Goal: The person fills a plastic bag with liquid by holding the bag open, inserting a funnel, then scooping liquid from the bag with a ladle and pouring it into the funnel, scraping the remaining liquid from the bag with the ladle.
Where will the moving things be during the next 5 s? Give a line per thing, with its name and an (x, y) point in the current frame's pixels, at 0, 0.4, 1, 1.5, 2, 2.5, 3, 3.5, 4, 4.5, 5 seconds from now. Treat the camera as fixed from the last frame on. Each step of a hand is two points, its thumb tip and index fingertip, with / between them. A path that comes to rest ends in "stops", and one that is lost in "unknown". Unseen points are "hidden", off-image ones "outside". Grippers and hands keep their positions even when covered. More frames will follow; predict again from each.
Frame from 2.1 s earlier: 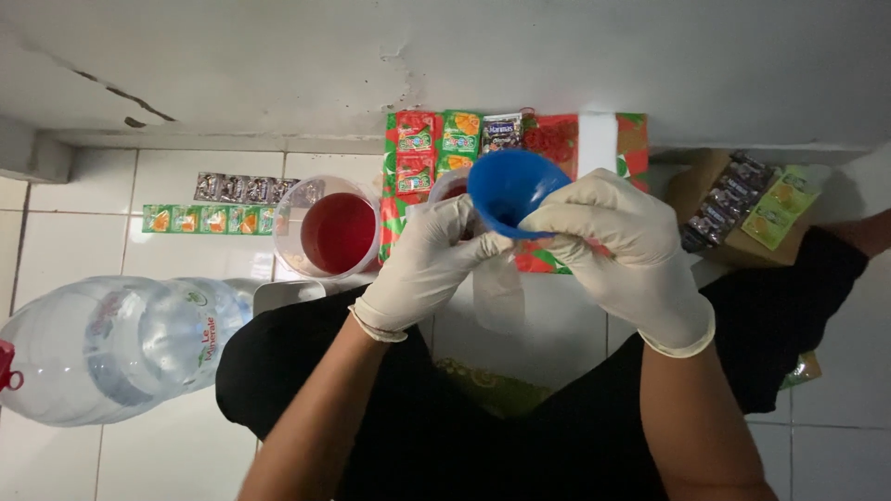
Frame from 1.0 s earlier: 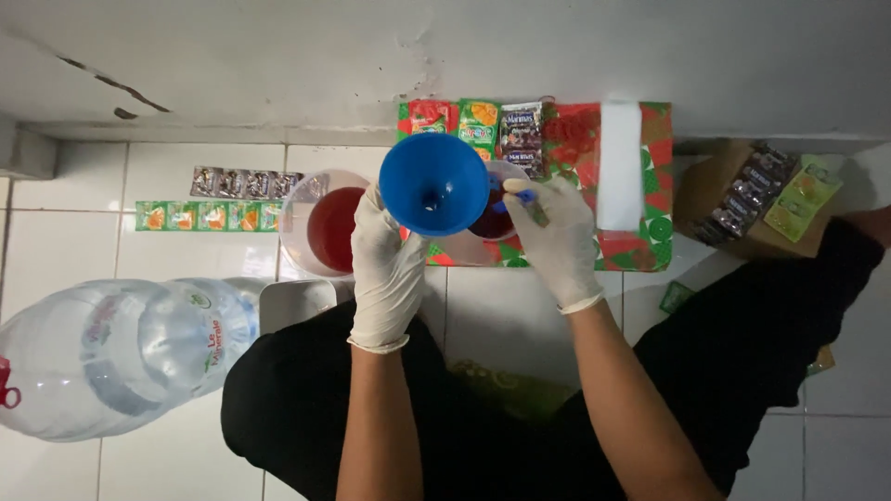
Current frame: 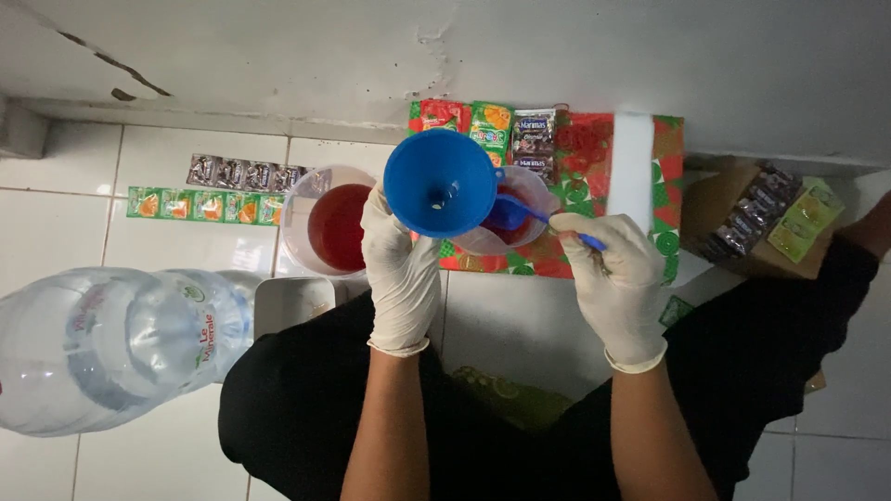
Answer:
blue plastic funnel: (440, 185) (437, 185) (437, 183) (440, 183) (442, 184) (446, 181) (452, 191) (459, 183) (448, 183) stops
blue plastic ladle: (543, 220) (543, 217) (552, 216) (553, 218) (597, 216) (694, 184) (608, 205) (584, 216) (546, 246) (544, 251) (635, 208)
left hand: (444, 201)/(420, 186) (433, 202)/(408, 189) (432, 192)/(406, 182) (429, 186)/(408, 170) (453, 211)/(435, 179) (457, 214)/(447, 189) (461, 219)/(454, 196) (461, 220)/(452, 182) (467, 224)/(457, 196) (465, 226)/(452, 201) (454, 221)/(446, 195)
right hand: (564, 231)/(556, 228) (555, 230)/(549, 222) (570, 235)/(566, 228) (576, 233)/(568, 226) (668, 220)/(661, 205) (866, 210)/(851, 181) (728, 227)/(724, 195) (659, 251)/(657, 231) (599, 324)/(606, 305) (589, 338)/(594, 315) (735, 272)/(703, 242)

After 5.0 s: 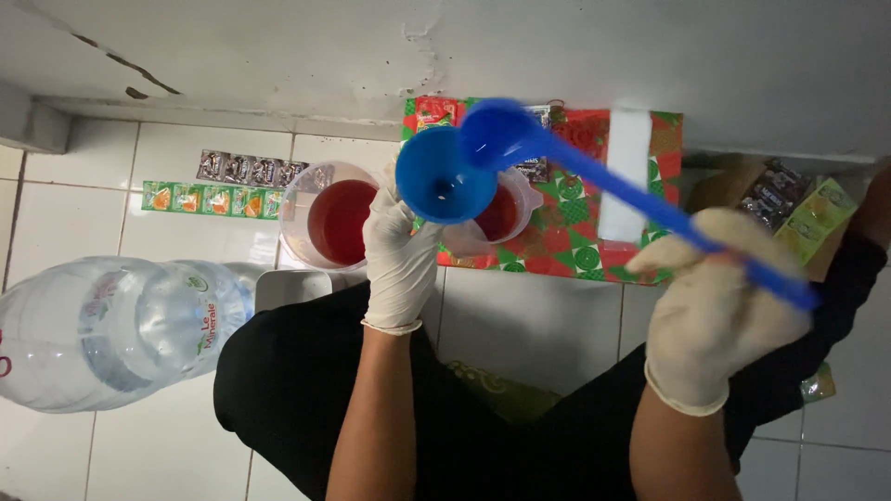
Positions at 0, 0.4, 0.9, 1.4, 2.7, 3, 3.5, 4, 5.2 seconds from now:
blue plastic funnel: (444, 175) (409, 164) (436, 165) (440, 167) (448, 174) (444, 172) (433, 167) (434, 169) (451, 178)
blue plastic ladle: (626, 192) (590, 190) (535, 202) (565, 188) (562, 187) (603, 171) (570, 178) (527, 199) (640, 182)
narrow clear plastic bag: (465, 238) (442, 228) (459, 242) (454, 238) (457, 236) (456, 234) (451, 226) (451, 228) (458, 234)
left hand: (454, 211)/(446, 184) (440, 182)/(429, 183) (456, 179)/(442, 179) (460, 189)/(440, 186) (451, 204)/(444, 178) (451, 204)/(439, 175) (450, 187)/(444, 180) (452, 190)/(445, 182) (457, 210)/(447, 184)
right hand: (722, 253)/(692, 224) (646, 198)/(628, 190) (562, 207)/(544, 197) (605, 195)/(597, 182) (626, 248)/(623, 236) (698, 231)/(687, 186) (616, 179)/(600, 170) (543, 206)/(534, 197) (753, 207)/(737, 188)

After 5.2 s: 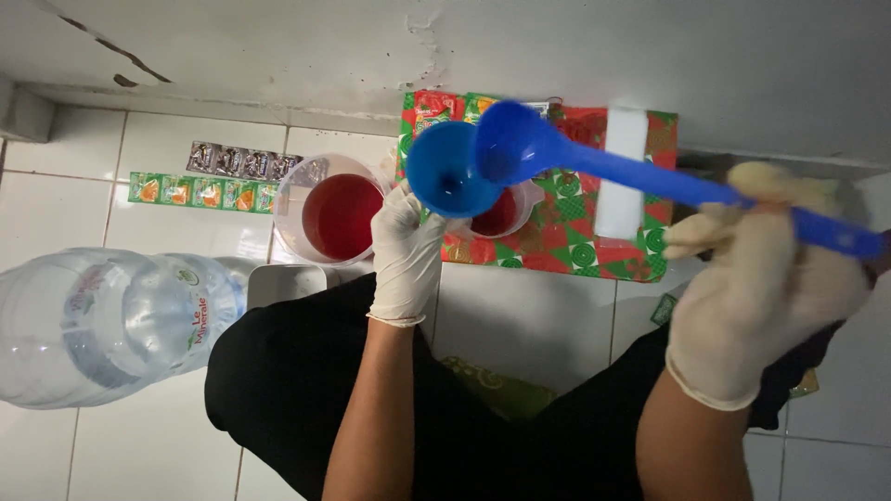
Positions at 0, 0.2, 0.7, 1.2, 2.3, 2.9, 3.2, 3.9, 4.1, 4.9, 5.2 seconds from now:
blue plastic funnel: (452, 171) (469, 187) (454, 172) (451, 172) (437, 169) stops
blue plastic ladle: (647, 177) (598, 197) (555, 212) (547, 227) (566, 188) (513, 212) (519, 207) (513, 212) (516, 210) (514, 211) (509, 216)
left hand: (458, 203)/(448, 177) (474, 218)/(466, 203) (465, 210)/(461, 199) (468, 211)/(463, 195) (463, 196)/(448, 206) (468, 193)/(457, 211) (465, 193)/(453, 207) (464, 191)/(457, 208) (461, 193)/(451, 209) (462, 195)/(450, 207) (462, 195)/(448, 201)
right hand: (760, 204)/(745, 184) (664, 222)/(662, 195) (610, 278)/(613, 253) (598, 303)/(596, 281) (609, 194)/(592, 189) (514, 212)/(521, 213) (522, 211)/(517, 210) (526, 214)/(518, 209) (519, 214)/(515, 211) (525, 214)/(519, 215) (514, 221)/(514, 215)

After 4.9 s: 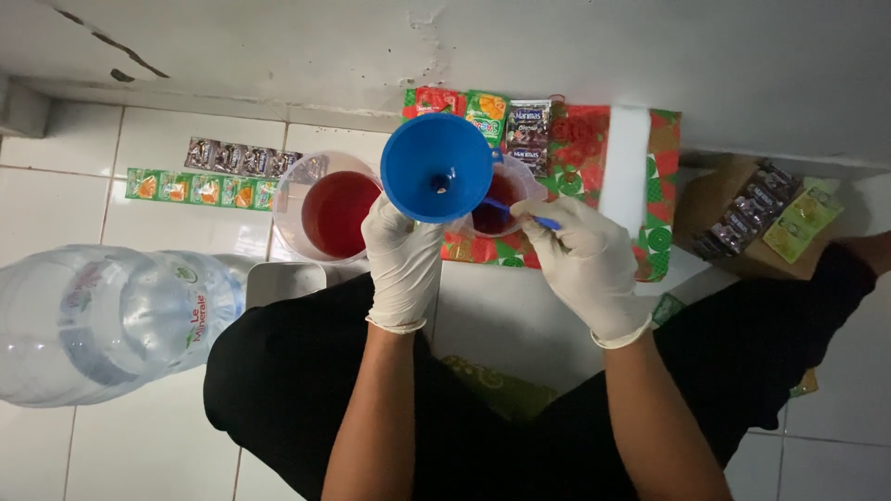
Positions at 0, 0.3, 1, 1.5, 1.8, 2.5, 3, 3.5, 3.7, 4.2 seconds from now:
blue plastic funnel: (436, 168) (436, 168) (437, 169) (443, 169) (446, 166) (455, 172) (468, 163) (470, 161) (470, 160) (483, 163)
blue plastic ladle: (512, 210) (507, 216) (538, 193) (633, 176) (681, 151) (607, 184) (612, 187) (621, 197) (621, 203) (616, 203)
left hand: (459, 194)/(447, 206) (459, 194)/(445, 200) (453, 188)/(425, 166) (471, 203)/(440, 164) (466, 202)/(442, 164) (473, 203)/(452, 154) (479, 186)/(465, 146) (482, 184)/(468, 146) (482, 186)/(473, 150) (484, 188)/(469, 143)
right hand: (524, 213)/(518, 214) (513, 220)/(512, 214) (550, 204)/(542, 195) (710, 180)/(694, 163) (836, 184)/(816, 158) (704, 234)/(687, 206) (703, 247)/(700, 208) (711, 249)/(709, 220) (711, 256)/(699, 222) (708, 287)/(708, 235)

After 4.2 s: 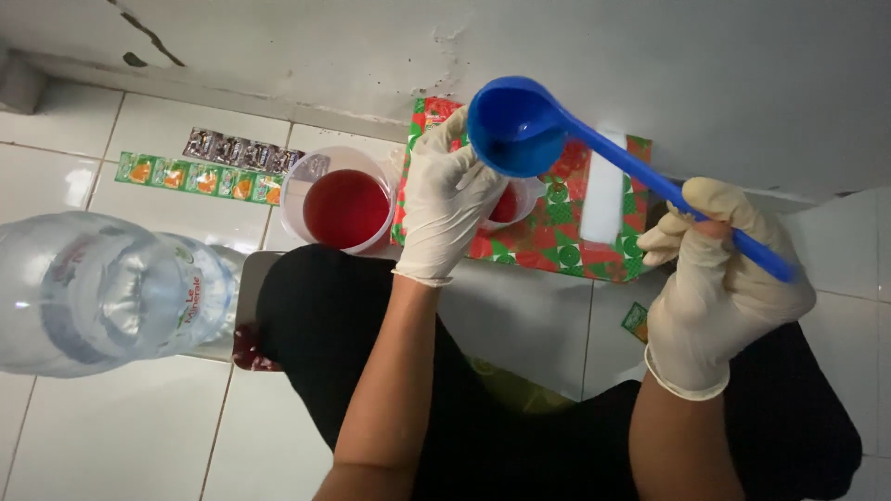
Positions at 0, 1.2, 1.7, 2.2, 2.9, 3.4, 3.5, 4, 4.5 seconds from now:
blue plastic funnel: (515, 135) (501, 111) (501, 114) (499, 118) (497, 119) (493, 129) (491, 129) (482, 127) (497, 121)
blue plastic ladle: (629, 163) (597, 159) (599, 158) (595, 156) (597, 155) (643, 151) (661, 145) (765, 34) (568, 158)
left hand: (514, 156)/(505, 117) (515, 139)/(504, 122) (507, 140)/(504, 133) (507, 145)/(499, 139) (517, 139)/(511, 136) (500, 151)/(494, 125) (500, 162)/(498, 138) (493, 159)/(484, 136) (516, 146)/(499, 153)
right hand: (701, 221)/(698, 191) (641, 194)/(655, 183) (640, 198)/(659, 188) (629, 197)/(654, 188) (630, 193)/(647, 183) (732, 183)/(720, 156) (774, 168)/(747, 148) outside/(862, 4) (607, 140)/(593, 145)

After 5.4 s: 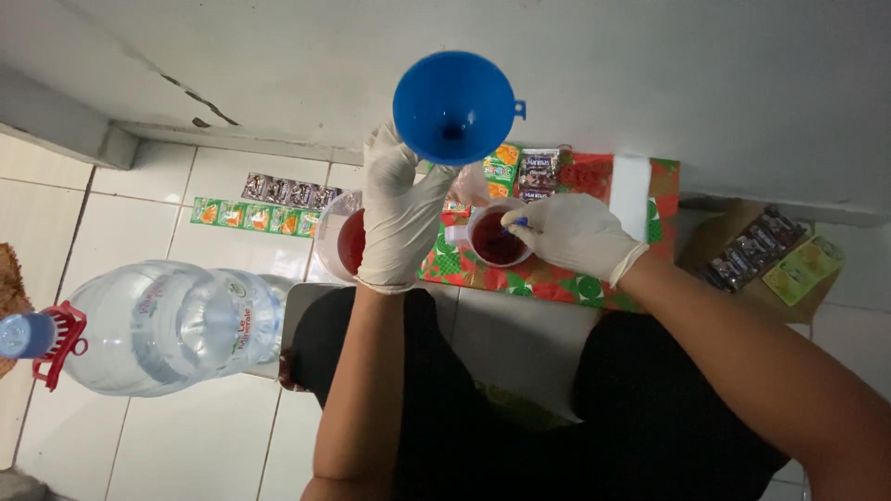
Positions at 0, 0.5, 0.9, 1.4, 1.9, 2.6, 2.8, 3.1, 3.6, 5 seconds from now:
blue plastic funnel: (454, 110) (429, 124) (425, 138) (458, 186) (458, 191) (470, 193) (473, 194) (471, 195) (460, 195) (440, 168)
blue plastic ladle: (515, 224) (509, 190) (517, 192) (518, 188) (533, 169) (629, 110) (636, 116) (588, 167) (557, 182) (644, 100)
narrow clear plastic bag: (469, 185) (455, 181) (459, 188) (473, 234) hidden hidden hidden hidden hidden hidden
left hand: (483, 148)/(463, 140) (463, 149)/(436, 142) (447, 169)/(428, 164) (474, 216)/(456, 223) (467, 214)/(461, 220) (467, 215)/(466, 211) (467, 214)/(468, 209) (471, 217)/(468, 211) (467, 218)/(462, 191) (452, 197)/(436, 171)
right hand: (517, 230)/(514, 224) (518, 191)/(510, 191) (533, 196)/(526, 191) (539, 186)/(530, 186) (554, 172)/(540, 165) (707, 79)/(675, 79) (740, 93)/(703, 84) (658, 163)/(636, 144) (606, 212)/(607, 187) (747, 70)/(710, 69)

